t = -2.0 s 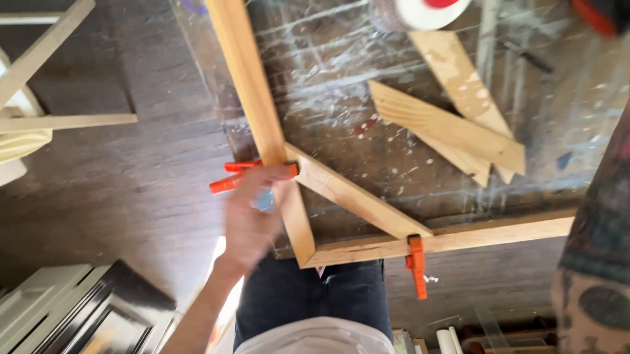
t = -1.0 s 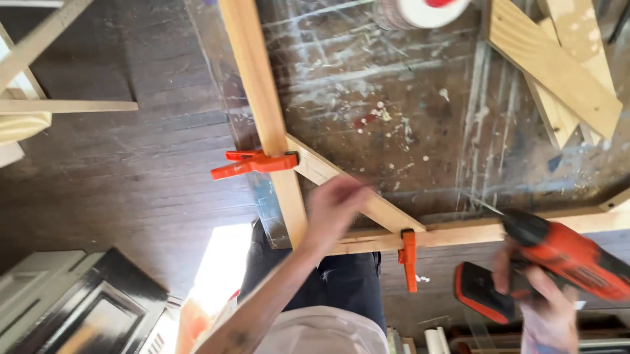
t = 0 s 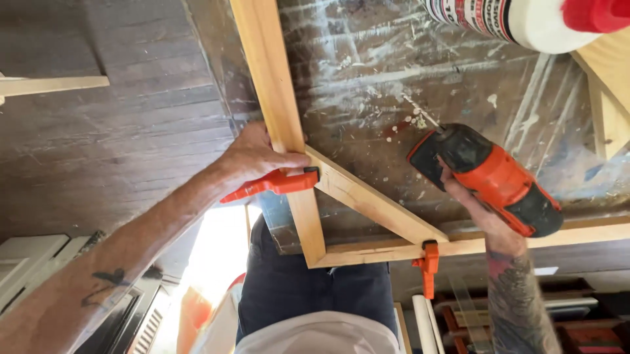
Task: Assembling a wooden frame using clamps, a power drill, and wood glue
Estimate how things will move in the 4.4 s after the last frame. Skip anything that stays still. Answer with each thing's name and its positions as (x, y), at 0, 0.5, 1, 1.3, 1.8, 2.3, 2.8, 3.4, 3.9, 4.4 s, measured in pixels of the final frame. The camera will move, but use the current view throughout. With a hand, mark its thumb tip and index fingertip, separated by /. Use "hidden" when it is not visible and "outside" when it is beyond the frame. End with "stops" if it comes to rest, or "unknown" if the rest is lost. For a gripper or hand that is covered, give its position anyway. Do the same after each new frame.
orange and black cordless drill: (492, 179) (503, 163) (508, 170) (508, 170) (508, 170) (508, 170) (508, 170) (468, 146) (411, 90) (396, 88)
thin twist drill bit: (421, 111) (491, 73) (493, 90) (493, 90) (493, 90) (493, 90) (493, 90) (354, 127) (313, 129) (305, 128)
left hand: (303, 167)/(301, 139) (311, 165)/(306, 137) (309, 165)/(301, 157) (311, 161)/(306, 131) (316, 160)/(308, 126) (310, 159)/(303, 125) (314, 165)/(304, 126) (313, 160)/(300, 123) (311, 162)/(298, 116) (313, 160)/(298, 117)
right hand: (447, 181)/(453, 165) (447, 163)/(452, 142) (399, 219)/(406, 203) (307, 169)/(317, 157) (311, 163)/(316, 155) (323, 160)/(320, 152) (439, 187)/(479, 183) (449, 180)/(442, 162) (412, 129)/(400, 136) (402, 128)/(390, 134)

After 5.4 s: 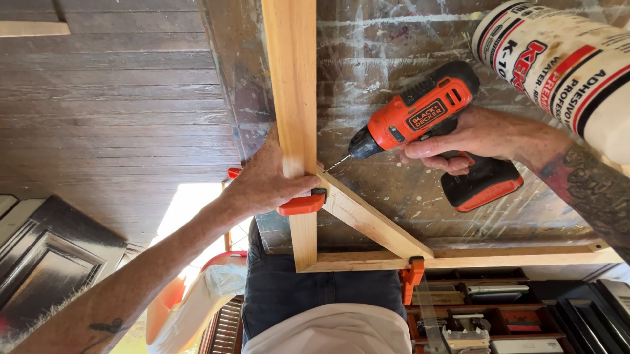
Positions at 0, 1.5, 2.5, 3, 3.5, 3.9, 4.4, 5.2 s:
orange and black cordless drill: (423, 118) (411, 114) (396, 124) (396, 123) (393, 128) (390, 133) (385, 133) (391, 135)
thin twist drill bit: (337, 163) (326, 164) (319, 169) (316, 169) (314, 172) (313, 176) hidden hidden
left hand: (316, 177)/(303, 122) (317, 180)/(301, 127) (318, 180)/(301, 131) (315, 182)/(301, 133) (315, 182)/(301, 134) stops
right hand: (411, 158)/(405, 163) (403, 156)/(409, 160) (388, 165)/(406, 165) (389, 164)/(409, 166) (384, 169)/(409, 167) stops

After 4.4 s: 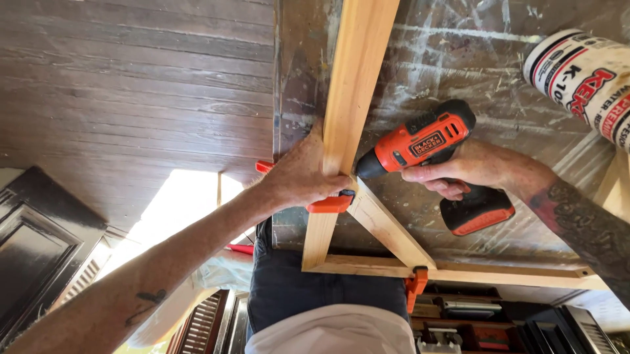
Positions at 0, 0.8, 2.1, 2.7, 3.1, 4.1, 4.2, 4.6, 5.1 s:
orange and black cordless drill: (424, 145) (427, 146) (548, 320) (557, 341) outside outside outside (582, 268) (531, 241)
thin twist drill bit: hidden hidden (466, 274) (484, 292) (501, 306) (546, 345) (550, 349) (490, 252) (456, 244)
left hand: (348, 182)/(339, 136) (350, 186)/(343, 139) (343, 242)/(355, 229) (385, 300)/(382, 291) (392, 312)/(396, 297) outside/(412, 342) (436, 351)/(430, 336) (450, 283)/(434, 263) (443, 258)/(429, 243)
right hand: (407, 182)/(429, 181) (413, 180)/(432, 185) (522, 328)/(497, 307) (539, 351)/(513, 329) outside/(607, 318) outside outside (576, 280)/(545, 274) (528, 254)/(528, 267)

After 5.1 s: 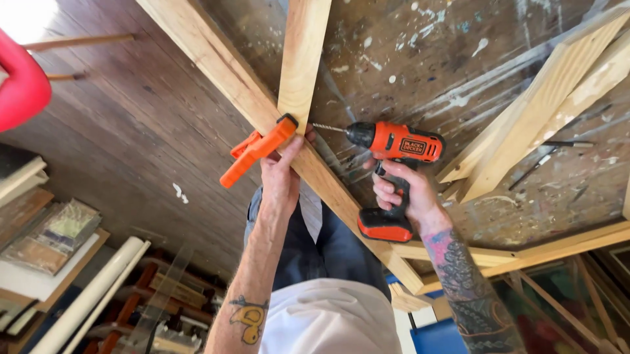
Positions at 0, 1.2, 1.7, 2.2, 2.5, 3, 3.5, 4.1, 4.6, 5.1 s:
orange and black cordless drill: (399, 149) (382, 167) stops
thin twist drill bit: (329, 127) (315, 143) (316, 140) (317, 141) (314, 142) (311, 144) stops
left hand: (303, 139)/(295, 124) (313, 151)/(292, 138) (317, 154)/(289, 138) (316, 156)/(294, 143) (319, 155)/(294, 142) (280, 205)/(280, 190) (213, 86)/(211, 79) (239, 62)/(243, 75) (242, 68)/(242, 80) (249, 66)/(245, 77)
right hand: (387, 164)/(376, 179) (367, 180)/(360, 186) (366, 178)/(363, 186) (366, 179)/(361, 187) (364, 181)/(355, 182) (364, 182)/(350, 181) (363, 184)/(351, 184) stops

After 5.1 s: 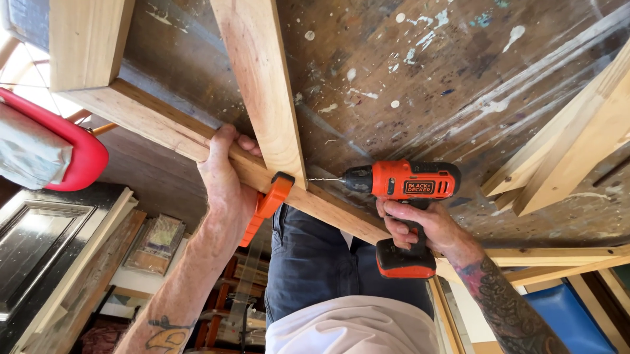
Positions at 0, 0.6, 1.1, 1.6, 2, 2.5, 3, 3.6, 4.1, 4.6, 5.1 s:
orange and black cordless drill: (407, 186) (406, 187) (407, 188) (402, 188) (397, 186) (385, 185) (373, 184) (371, 185) (389, 187) (505, 253) (450, 231)
thin twist drill bit: (324, 179) (323, 179) (323, 180) (321, 180) (319, 179) (314, 179) (309, 179) (313, 179) (316, 179) (441, 174) (465, 136)
left hand: (233, 126)/(234, 136) (232, 128)/(233, 138) (231, 131)/(232, 140) (233, 131)/(231, 141) (236, 132)/(230, 140) (237, 133)/(229, 137) (237, 131)/(231, 136) (234, 131)/(228, 136) (234, 128)/(229, 135) (211, 171)/(204, 178) (494, 172)/(478, 181)
right hand: (388, 206)/(380, 214) (388, 207)/(380, 215) (386, 206)/(382, 217) (385, 207)/(382, 219) (379, 204)/(378, 217) (368, 204)/(369, 218) (357, 203)/(359, 216) (354, 203)/(357, 219) (372, 205)/(373, 218) (469, 264)/(458, 239) (465, 245)/(483, 201)

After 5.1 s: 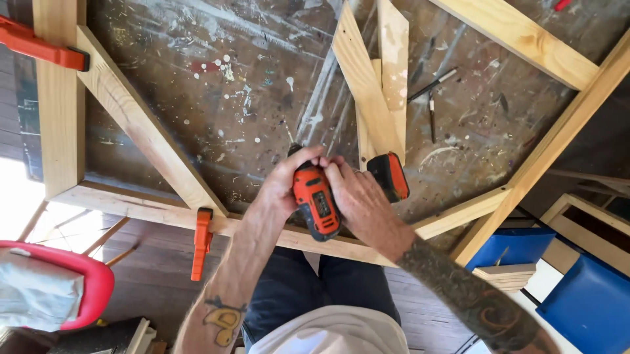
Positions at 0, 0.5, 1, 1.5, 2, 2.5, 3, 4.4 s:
orange and black cordless drill: (320, 197) (320, 173) (324, 169) (329, 186) (329, 251) (331, 256) (334, 258) (336, 246)
thin twist drill bit: (289, 133) (285, 109) (302, 100) hidden hidden hidden hidden hidden
long silver and black screwdriver bit holder: (433, 85) (433, 85) (433, 85) (433, 85) (439, 67) (372, 184) (361, 188) (312, 148)
left hand: (319, 147)/(318, 157) (307, 132)/(309, 137) (308, 150)/(295, 150) (324, 154)/(343, 149) (333, 242)/(344, 206) (328, 261)/(347, 215) (338, 263)/(351, 215) (308, 220)/(349, 202)
right hand: (343, 206)/(327, 168) (350, 157)/(336, 144) (357, 176)/(341, 146) (387, 171)/(390, 146) (441, 62)/(439, 72) (370, 185)/(363, 180) (357, 195)/(352, 193) (348, 245)/(352, 183)

